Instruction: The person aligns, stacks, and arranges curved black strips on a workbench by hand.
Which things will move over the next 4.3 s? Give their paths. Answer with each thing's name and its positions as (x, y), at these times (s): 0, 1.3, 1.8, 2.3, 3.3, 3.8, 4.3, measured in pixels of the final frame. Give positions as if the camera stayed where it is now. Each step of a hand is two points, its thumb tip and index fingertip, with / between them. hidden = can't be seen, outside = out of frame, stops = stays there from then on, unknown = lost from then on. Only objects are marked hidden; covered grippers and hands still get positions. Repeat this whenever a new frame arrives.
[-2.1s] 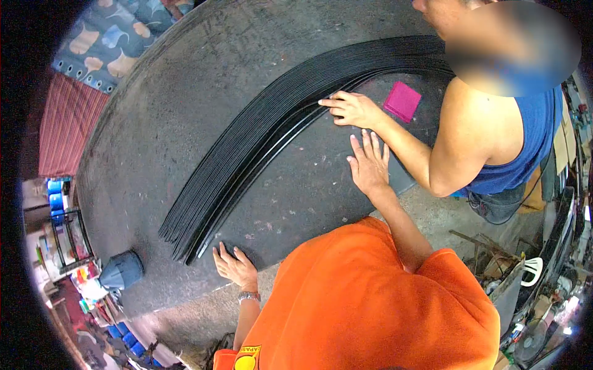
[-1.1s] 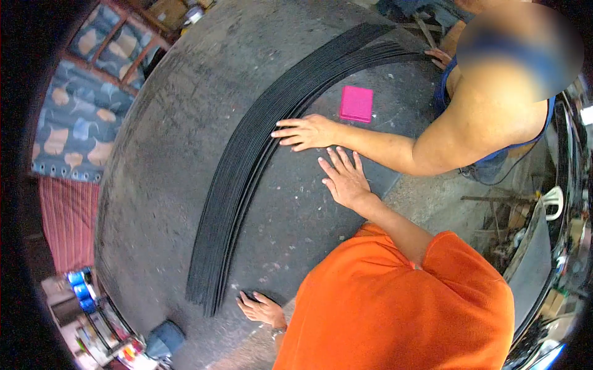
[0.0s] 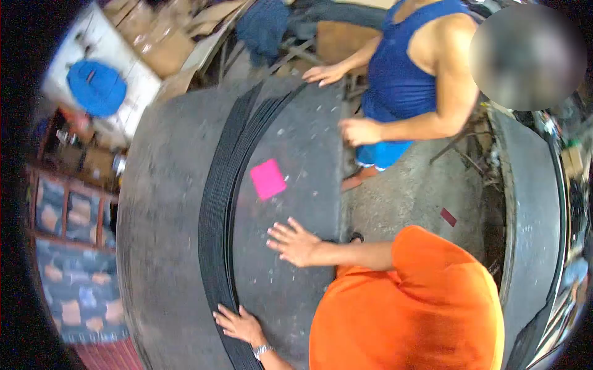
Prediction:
bundle of long black strips: (218, 203) (218, 203) (218, 203) (218, 203) (222, 304) (221, 314) (205, 231)
left hand: (239, 309)/(218, 307) (239, 309)/(217, 307) (252, 314)/(227, 311) outside outside outside outside
right hand: (283, 257)/(270, 241) (283, 257)/(269, 242) (283, 256)/(269, 241) (305, 257)/(295, 240) (282, 354)/(273, 346) (280, 362)/(272, 355) (348, 330)/(340, 320)

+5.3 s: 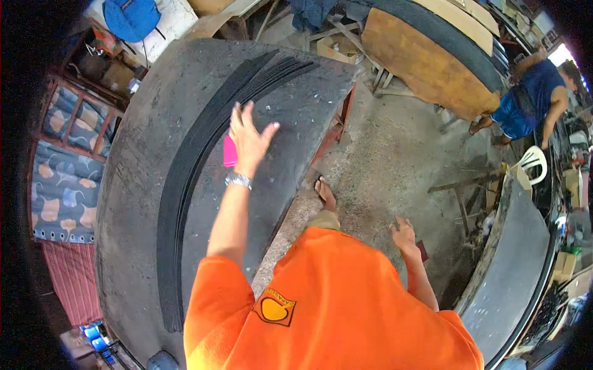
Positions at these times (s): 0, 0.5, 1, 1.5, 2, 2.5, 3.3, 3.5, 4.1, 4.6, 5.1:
bundle of long black strips: (183, 166) (197, 146) (211, 139) (205, 149) (200, 154) stops
pink square pad: (230, 151) (230, 151) (230, 151) (230, 151) (230, 151) (222, 142) (183, 107) stops
left hand: (273, 124)/(248, 103) (254, 74)/(239, 77) (259, 82)/(247, 76) (259, 82)/(244, 76) (256, 102)/(228, 96) (231, 145)/(203, 142) (236, 97)/(224, 91) (236, 98)/(224, 90) (235, 97)/(224, 92) (257, 96)/(235, 80) (262, 93)/(249, 68)
right hand: (391, 226)/(397, 215) (375, 120)/(384, 103) (317, 77)/(318, 54) (300, 84)/(296, 60) (311, 84)/(303, 59) (316, 85)/(307, 62) (317, 86)/(309, 62) (317, 86)/(309, 62) (317, 86)/(308, 63) (319, 86)/(315, 67) (386, 134)/(394, 120)

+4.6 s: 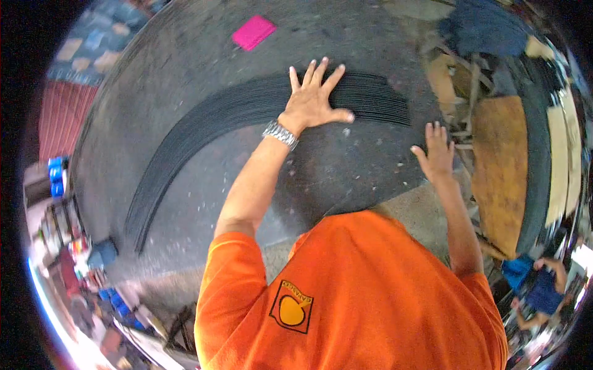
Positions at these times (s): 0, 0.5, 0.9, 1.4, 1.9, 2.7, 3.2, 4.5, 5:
left hand: (348, 114)/(339, 67) (356, 107)/(367, 67) (375, 132)/(390, 95) (361, 283)/(380, 277) (353, 291)/(360, 284) (409, 311)/(413, 307) (412, 334)/(414, 331) (491, 295)/(489, 295) (495, 319)/(493, 319)
right hand: (413, 149)/(430, 125) (417, 232)/(434, 226) (369, 270)/(376, 270) (322, 298)/(322, 298) (308, 301)/(306, 299) (392, 346)/(389, 346) (392, 361)/(391, 365) (419, 348)/(415, 354) (423, 351)/(416, 358)

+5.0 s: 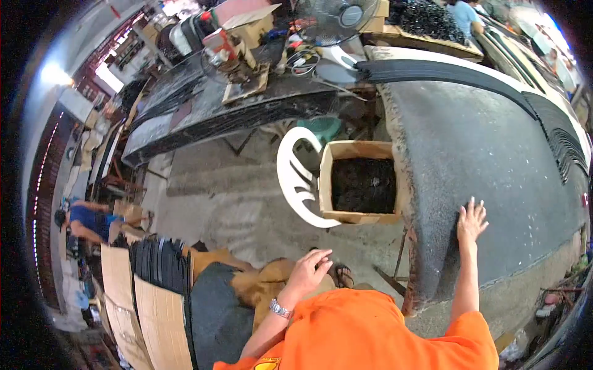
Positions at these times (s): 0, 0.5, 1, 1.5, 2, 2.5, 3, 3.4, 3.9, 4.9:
bundle of long black strips: (454, 76) (454, 76) (454, 76) (444, 69) (466, 75) (470, 80) (485, 105) (477, 158) (485, 200) (489, 202)
left hand: (331, 262)/(330, 251) (344, 131)/(345, 122) (390, 86)/(382, 67) (398, 82)/(383, 68) (415, 110)/(402, 94) (441, 119)/(424, 91) (445, 162)/(434, 139) (433, 242)/(423, 218) (450, 276)/(438, 251) (464, 260)/(446, 242)
right hand: (462, 209)/(473, 198) (450, 157)/(462, 153) (450, 158)/(462, 154) (450, 157)/(462, 153) (451, 155)/(464, 153) (451, 156)/(463, 154) (461, 172)/(469, 167) (469, 249)/(481, 241) (469, 251)/(481, 243) (495, 293)/(502, 279)

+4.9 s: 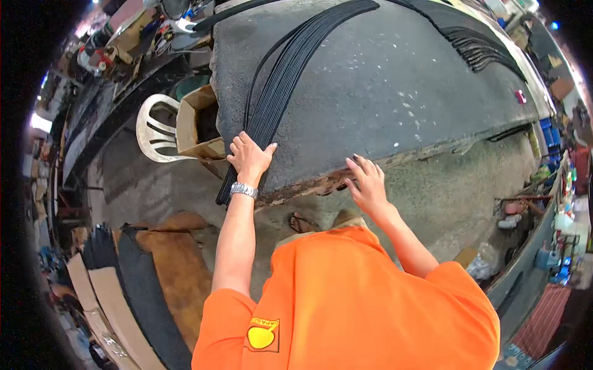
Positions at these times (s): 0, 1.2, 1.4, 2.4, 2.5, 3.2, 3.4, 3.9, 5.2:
bundle of long black strips: (283, 79) (317, 122) (319, 114) (327, 84) (328, 84) (330, 100) (330, 105) (330, 101) (338, 87)
left hand: (275, 147)/(242, 133) (329, 242)/(298, 242) (330, 240)/(298, 243) (331, 246)/(298, 245) (331, 246)/(298, 245) (341, 256)/(309, 273) (345, 256)/(314, 268) stops
right hand: (348, 182)/(349, 160) (311, 98)/(300, 85) (311, 98)/(300, 85) (314, 94)/(303, 82) (314, 95)/(303, 83) (329, 109)/(315, 94) (329, 110)/(314, 96) (328, 110)/(315, 96) (325, 58)/(317, 48)

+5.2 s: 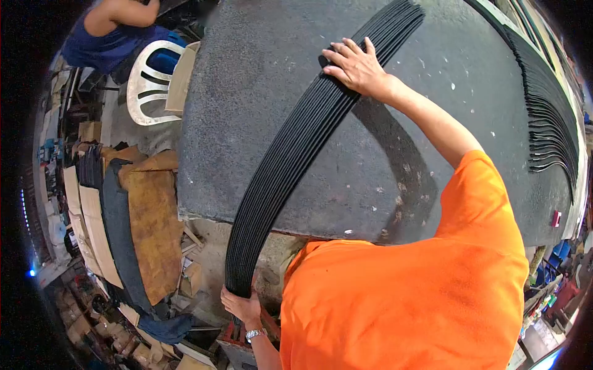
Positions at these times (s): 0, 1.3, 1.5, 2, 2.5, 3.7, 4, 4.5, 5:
bundle of long black strips: (295, 148) (258, 296) (283, 334) outside outside outside outside outside outside
left hand: (251, 290)/(223, 286) (272, 349)/(245, 352) (309, 366)/outside outside outside outside outside outside outside
right hand: (327, 71)/(326, 50) (318, 212)/(276, 184) (314, 247)/(267, 234) (299, 334)/(274, 349) outside outside outside outside (263, 368)/(253, 365)

